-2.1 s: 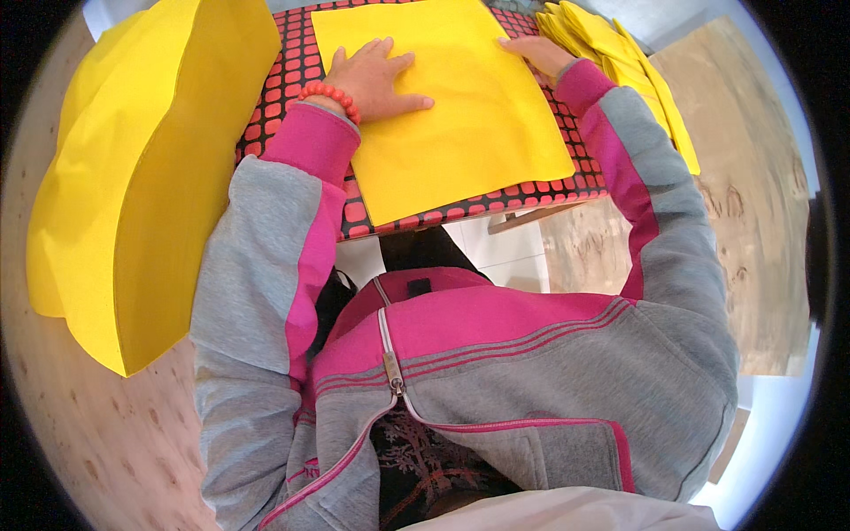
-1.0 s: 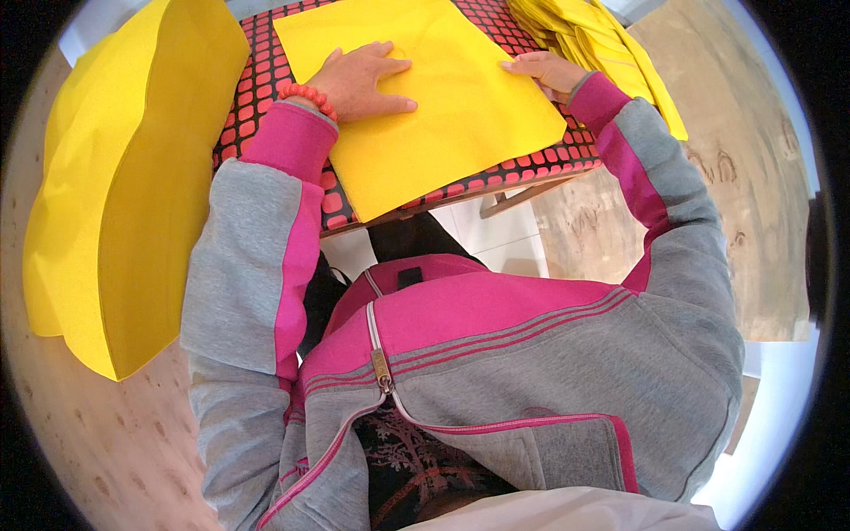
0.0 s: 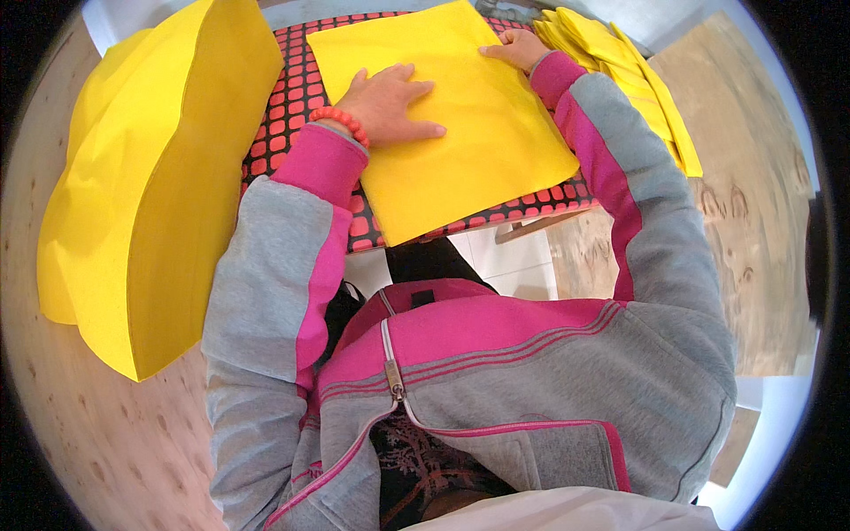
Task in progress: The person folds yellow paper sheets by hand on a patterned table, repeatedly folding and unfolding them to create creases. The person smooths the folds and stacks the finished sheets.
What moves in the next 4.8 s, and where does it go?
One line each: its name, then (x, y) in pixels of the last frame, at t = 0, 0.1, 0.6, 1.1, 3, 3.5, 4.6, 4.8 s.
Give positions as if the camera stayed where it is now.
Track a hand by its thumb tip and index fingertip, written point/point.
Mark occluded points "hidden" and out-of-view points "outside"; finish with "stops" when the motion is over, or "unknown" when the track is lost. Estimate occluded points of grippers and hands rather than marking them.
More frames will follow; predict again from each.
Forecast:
bundle of yellow paper sheets: (445, 109) (445, 111) (443, 110) (445, 109) (425, 127) (452, 125) (441, 143) (457, 147)
left hand: (436, 133)/(426, 84) (435, 133)/(425, 83) (434, 131)/(423, 82) (436, 130)/(421, 80) (445, 224)/(442, 172) (372, 176)/(395, 146) (441, 195)/(449, 161) (438, 195)/(452, 161)
right hand: (485, 50)/(493, 50) (485, 47)/(491, 50) (482, 32)/(482, 39) (468, 36)/(484, 37) (520, 122)/(504, 117) (511, 169)/(493, 157) (579, 210)/(560, 206) (541, 173)/(526, 165)

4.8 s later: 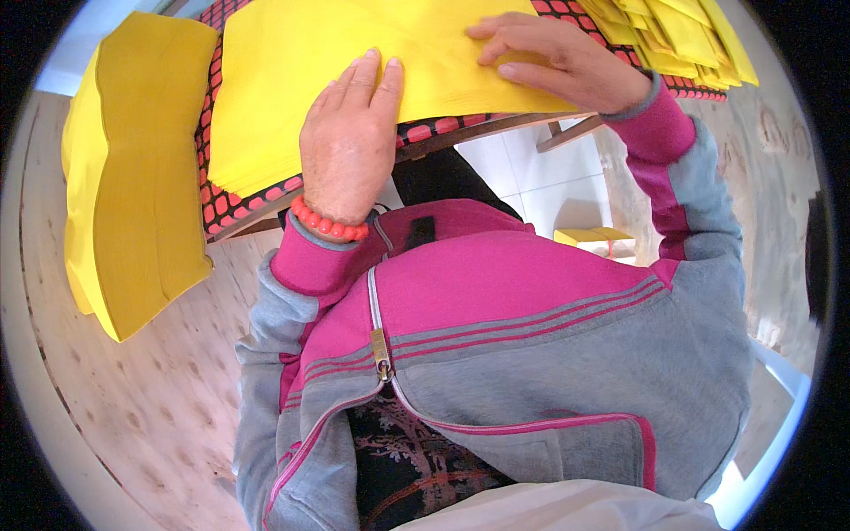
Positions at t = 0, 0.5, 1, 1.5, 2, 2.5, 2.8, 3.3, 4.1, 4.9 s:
bundle of yellow paper sheets: (385, 50) (385, 55) (387, 56) (394, 55) (390, 57) (379, 68) (358, 62) (351, 66) (353, 72) (367, 40)
left hand: (382, 109)/(390, 68) (377, 110)/(412, 65) (384, 107)/(415, 64) (389, 109)/(427, 71) (386, 118)/(422, 80) (400, 114)/(430, 77) (409, 114)/(425, 72) (346, 129)/(357, 85) (250, 179)/(249, 146) (239, 154)/(245, 144)
right hand: (511, 58)/(489, 53) (481, 76)/(465, 69) (498, 53)/(483, 52) (475, 68)/(450, 63) (513, 51)/(496, 50) (522, 51)/(502, 29) (462, 130)/(432, 84) (485, 85)/(453, 70) (496, 84)/(464, 69) (551, 57)/(534, 34)

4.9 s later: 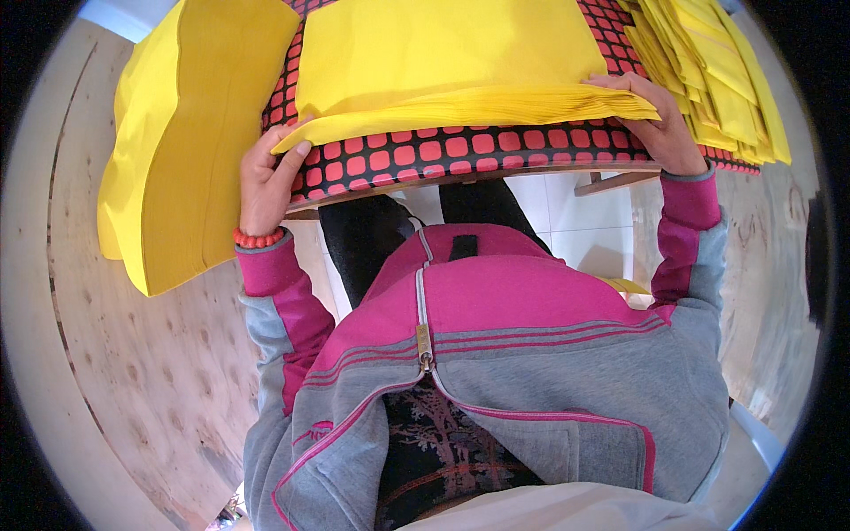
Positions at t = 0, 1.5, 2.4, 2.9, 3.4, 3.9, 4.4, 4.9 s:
bundle of yellow paper sheets: (452, 64) (450, 57) (442, 58) (432, 60) (443, 62) (453, 53) (450, 54) (430, 63)
left hand: (304, 142)/(311, 134) (300, 100)/(285, 83) (293, 115)/(278, 93) (511, 153)/(505, 79) (511, 164)/(498, 90) (495, 161)/(492, 95) (504, 168)/(496, 89) (464, 163)/(412, 86)
right hand: (611, 114)/(600, 90) (592, 55)/(596, 20) (589, 56)/(598, 34) (590, 59)/(598, 34) (606, 65)/(611, 45) (468, 156)/(473, 89) (582, 133)/(614, 83) (519, 130)/(525, 70)

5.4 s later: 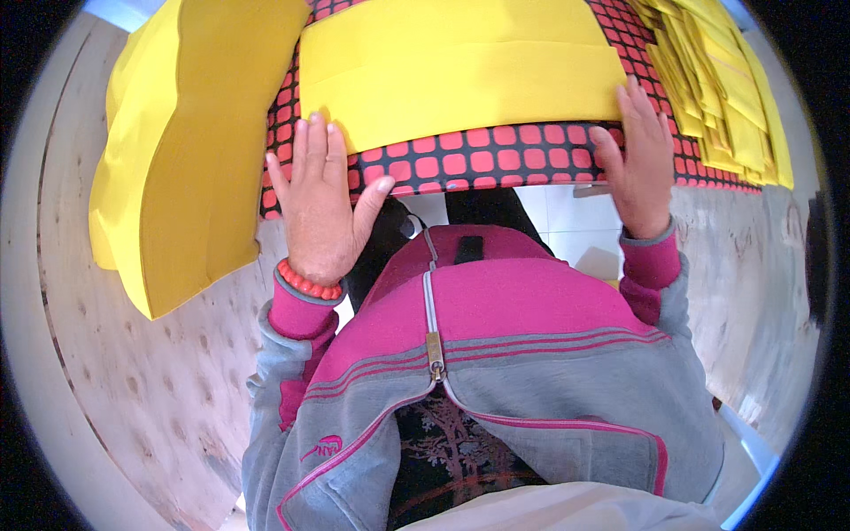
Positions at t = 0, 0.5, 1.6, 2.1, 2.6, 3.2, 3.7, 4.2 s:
bundle of yellow paper sheets: (458, 61) (465, 61) (453, 53) (455, 47) (516, 50) (477, 136) (470, 180) (474, 92)
left hand: (389, 176)/(331, 118) (410, 173)/(380, 100) (389, 155)/(378, 101) (390, 118)/(421, 75) (455, 161)/(458, 108) (442, 184)/(456, 161) (382, 237)/(406, 192) (350, 80)/(371, 56)
right hand: (589, 127)/(615, 82) (534, 159)/(552, 97) (584, 133)/(602, 78) (588, 101)/(562, 61) (633, 161)/(635, 138) (474, 273)/(479, 264) (576, 161)/(583, 109) (472, 168)/(472, 154)

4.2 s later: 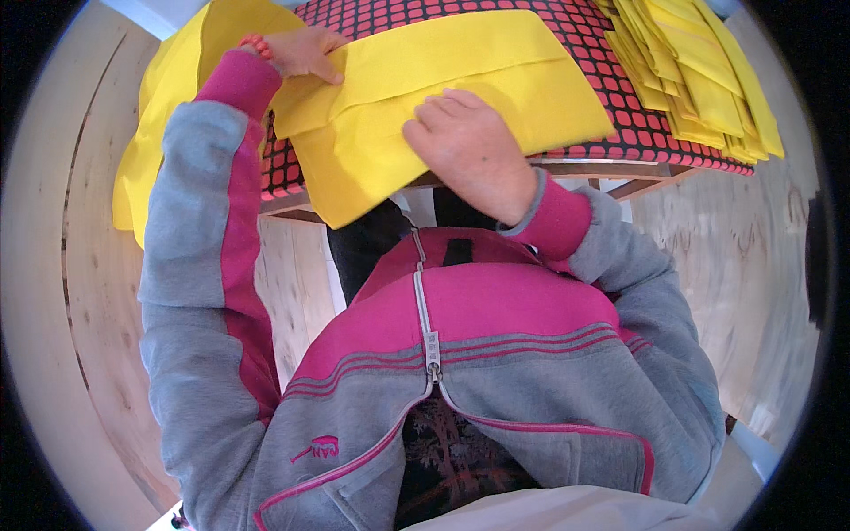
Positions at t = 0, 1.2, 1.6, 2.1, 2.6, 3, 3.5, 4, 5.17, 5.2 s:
bundle of yellow paper sheets: (438, 90) (418, 85) (424, 71) (430, 68) (416, 72) (430, 66) (418, 75) (433, 84) (436, 69) (437, 68)
left hand: (339, 88)/(360, 68) (317, 162)/(323, 141) (309, 141)/(313, 136) (305, 125)/(304, 113) (308, 119)/(301, 124) (305, 113)/(301, 119) (303, 117)/(293, 108) (347, 107)/(335, 74) (469, 115)/(453, 56) (470, 115)/(454, 56)
right hand: (430, 150)/(429, 137) (520, 114)/(501, 95) (564, 85)/(563, 77) (567, 65)/(552, 47) (563, 48)/(561, 42) (558, 51)/(564, 26) (561, 44)/(564, 19) (560, 43)/(563, 20) (513, 77)/(513, 37) (500, 86)/(500, 47)

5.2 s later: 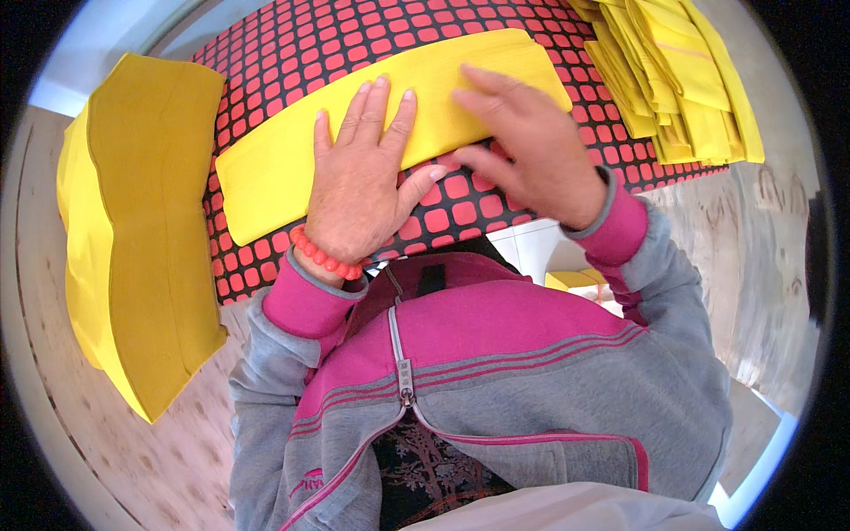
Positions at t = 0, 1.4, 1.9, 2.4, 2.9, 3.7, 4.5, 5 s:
bundle of yellow paper sheets: (392, 115) (371, 124) (357, 129) (382, 119) (394, 113) (373, 121) (378, 117) (386, 108)
left hand: (437, 169)/(410, 96) (439, 166)/(424, 105) (332, 236)/(288, 196) (392, 133)/(371, 81) (394, 144)/(351, 84) (372, 192)/(317, 134) (417, 106)/(369, 55) (299, 157)/(259, 122)
right hand: (473, 133)/(472, 85) (431, 79)/(408, 44) (428, 103)/(407, 51) (418, 117)/(407, 52) (528, 165)/(533, 111) (438, 77)/(422, 43) (429, 85)/(418, 42) (503, 42)/(497, 13)

